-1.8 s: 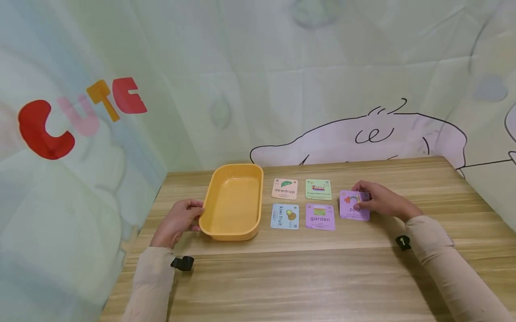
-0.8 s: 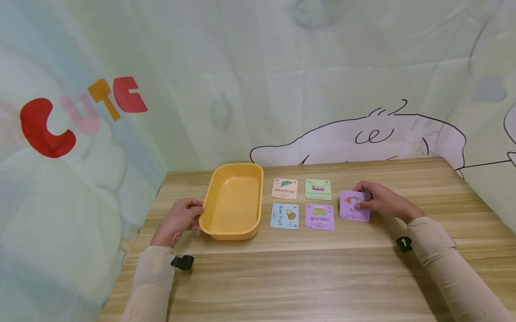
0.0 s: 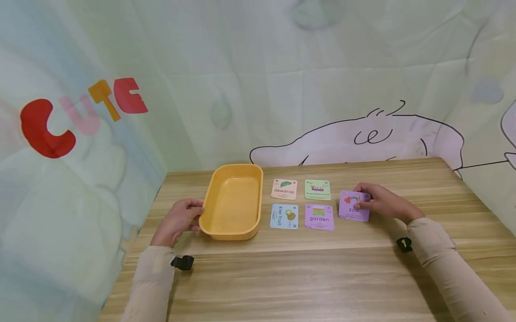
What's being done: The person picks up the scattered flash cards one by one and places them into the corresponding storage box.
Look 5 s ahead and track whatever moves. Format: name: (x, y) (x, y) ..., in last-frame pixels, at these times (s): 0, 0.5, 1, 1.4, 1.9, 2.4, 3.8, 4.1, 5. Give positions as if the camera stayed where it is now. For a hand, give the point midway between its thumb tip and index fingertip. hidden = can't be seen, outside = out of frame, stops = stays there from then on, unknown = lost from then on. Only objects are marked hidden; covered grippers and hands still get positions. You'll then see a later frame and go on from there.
purple zoo flash card: (354, 206) (354, 206) (355, 205) (356, 203) (355, 203) (355, 202) (357, 194) (357, 194) (354, 190)
right hand: (342, 202) (342, 202) (343, 202) (344, 201) (343, 200) (343, 198) (346, 186) (346, 186) (342, 183)

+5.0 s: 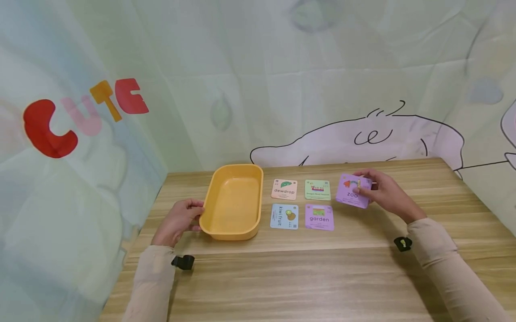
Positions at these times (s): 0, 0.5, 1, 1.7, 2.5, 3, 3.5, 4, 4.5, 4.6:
purple zoo flash card: (354, 191) (351, 189) (348, 187) (342, 185) (334, 184) (329, 184) (321, 183) (315, 183) (307, 183) (306, 184)
right hand: (342, 183) (339, 181) (335, 178) (330, 178) (322, 177) (318, 177) (310, 176) (304, 176) (297, 177) (295, 177)

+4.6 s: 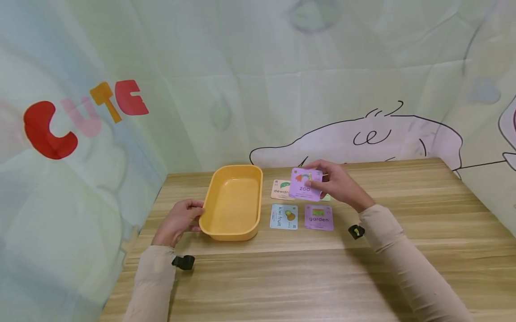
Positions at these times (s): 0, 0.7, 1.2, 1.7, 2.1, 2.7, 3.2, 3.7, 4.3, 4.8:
purple zoo flash card: (306, 184) (299, 185) (296, 185) (293, 186) (290, 187) (285, 189) (279, 191) (275, 193) (270, 195) (267, 197)
right hand: (295, 177) (289, 177) (285, 178) (282, 179) (278, 180) (274, 181) (269, 184) (264, 186) (260, 187) (257, 188)

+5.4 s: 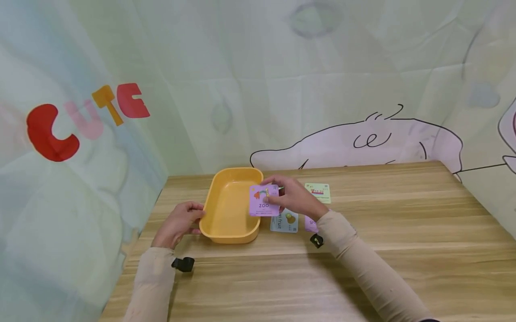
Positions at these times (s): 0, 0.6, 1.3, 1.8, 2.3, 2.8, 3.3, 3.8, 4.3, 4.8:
purple zoo flash card: (264, 200) (260, 203) (257, 203) (254, 204) (252, 204) (249, 205) (247, 205) (245, 206) (243, 208) (241, 208)
right hand: (252, 193) (249, 195) (246, 195) (244, 196) (241, 196) (238, 197) (236, 198) (234, 199) stops

